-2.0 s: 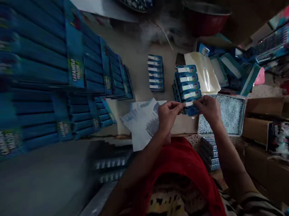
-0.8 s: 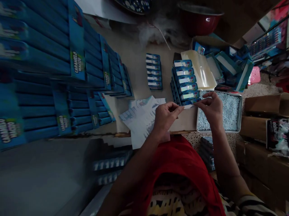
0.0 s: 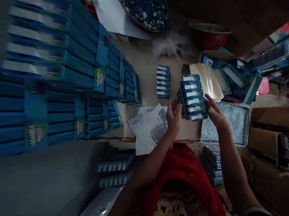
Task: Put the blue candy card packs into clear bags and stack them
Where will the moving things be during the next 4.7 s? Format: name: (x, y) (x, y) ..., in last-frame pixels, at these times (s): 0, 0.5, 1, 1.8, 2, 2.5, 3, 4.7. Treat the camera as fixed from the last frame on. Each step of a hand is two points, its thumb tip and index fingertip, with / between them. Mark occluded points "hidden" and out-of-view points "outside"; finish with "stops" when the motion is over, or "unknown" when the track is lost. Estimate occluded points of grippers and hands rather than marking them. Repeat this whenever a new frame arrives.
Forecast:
pack of blue candy boxes: (194, 97) (173, 89) (160, 72) stops
holographic sticker sheet: (154, 127) (154, 127) (154, 127) (150, 130) (152, 131) (150, 130) (147, 124) (147, 124)
holographic sticker strip: hidden hidden hidden hidden hidden hidden (166, 121) (185, 87)
left hand: (182, 103)/(178, 100) (164, 87)/(169, 84) (153, 77)/(152, 71) (144, 113)/(145, 114) (144, 113)/(145, 114) (141, 112)/(142, 113) (162, 118)/(164, 117) (177, 88)/(177, 88)
right hand: (206, 106)/(203, 94) (179, 89)/(181, 77) (164, 73)/(168, 68) (153, 116)/(152, 110) (149, 114)/(147, 108) (152, 124)/(153, 123) (168, 121)/(171, 124) (187, 83)/(193, 86)

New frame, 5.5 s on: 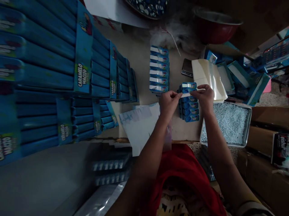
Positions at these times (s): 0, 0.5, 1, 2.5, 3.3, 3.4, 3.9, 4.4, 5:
holographic sticker strip: hidden hidden hidden hidden (181, 114) (186, 106) (186, 100) (183, 107) (185, 104)
left hand: (181, 93)/(179, 97) (181, 91)/(179, 94) (180, 98)/(178, 98) (146, 111)/(147, 108) (176, 114)/(174, 116) (180, 106)/(178, 108) (180, 99)/(178, 100) (175, 104)/(173, 105) (180, 102)/(178, 103)
right hand: (191, 90)/(198, 89) (192, 90)/(197, 87) (196, 88)/(198, 85) (154, 123)/(154, 119) (187, 114)/(187, 114) (191, 106)/(192, 106) (196, 97)/(194, 98) (183, 114)/(186, 105) (188, 103)/(191, 107)

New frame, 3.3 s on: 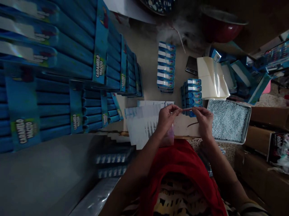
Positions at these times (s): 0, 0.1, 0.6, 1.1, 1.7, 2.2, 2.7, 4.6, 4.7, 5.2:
holographic sticker strip: (187, 109) (191, 102) (191, 96) (188, 102) (190, 100) (190, 96) stops
left hand: (182, 109)/(179, 110) (186, 101)/(184, 103) (186, 95)/(183, 96) (182, 99)/(179, 100) (186, 98)/(183, 99) (186, 94)/(185, 95) (187, 94)/(183, 96) (170, 106)/(168, 104) (161, 109)/(160, 106) (157, 108)/(158, 109)
right hand: (193, 108)/(193, 109) (197, 101)/(197, 102) (201, 93)/(199, 95) (190, 109)/(192, 101) (194, 99)/(196, 103) (196, 95)/(196, 97) (195, 94)/(202, 95) (202, 101)/(208, 98) (202, 104)/(206, 103) (164, 110)/(162, 107)

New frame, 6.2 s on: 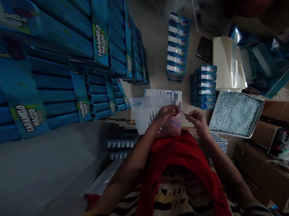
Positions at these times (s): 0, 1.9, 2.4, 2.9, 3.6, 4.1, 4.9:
holographic sticker sheet: (156, 116) (158, 115) (156, 115) (162, 119) (167, 121) (165, 124) (165, 124)
left hand: (176, 108)/(178, 109) (146, 113)/(136, 109) unknown
right hand: (185, 116)/(189, 117) (174, 108)/(175, 108) (168, 107)/(173, 108) (177, 110)/(176, 106) (181, 116)/(182, 111) (180, 114)/(179, 115) (168, 113)/(168, 113)

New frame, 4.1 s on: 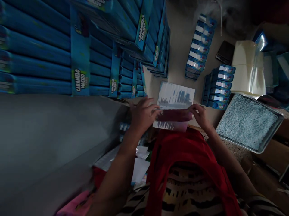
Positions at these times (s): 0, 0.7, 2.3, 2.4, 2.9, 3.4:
holographic sticker sheet: (174, 116) (174, 117) (178, 110) (180, 109) (178, 110) (179, 102)
left hand: (162, 110)/(162, 107) (169, 106)/(167, 107) (163, 105)/(161, 106) (163, 105)/(161, 105) (162, 100)/(161, 101) (191, 111)/(193, 112)
right hand: (189, 110)/(188, 111) (179, 107)/(178, 107) (163, 112)/(160, 106) (164, 112)/(161, 107) (168, 115)/(168, 116) (199, 118)/(201, 121)

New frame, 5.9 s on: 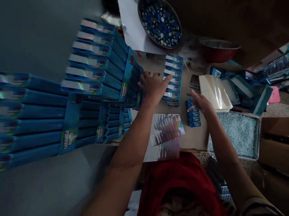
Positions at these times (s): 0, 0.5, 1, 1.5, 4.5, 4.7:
holographic sticker sheet: (167, 129) (167, 129) (167, 129) (167, 129) (144, 143) (144, 149)
holographic sticker strip: (192, 108) (196, 115) (191, 108) hidden hidden hidden
left hand: (173, 75)/(163, 75) (192, 116)/(189, 115) (187, 105)/(185, 108) unknown
right hand: (190, 89)/(188, 96) (201, 107)/(199, 108) (195, 108)/(196, 104) (193, 101)/(193, 96) (130, 150)/(124, 144) (138, 154)/(131, 150)

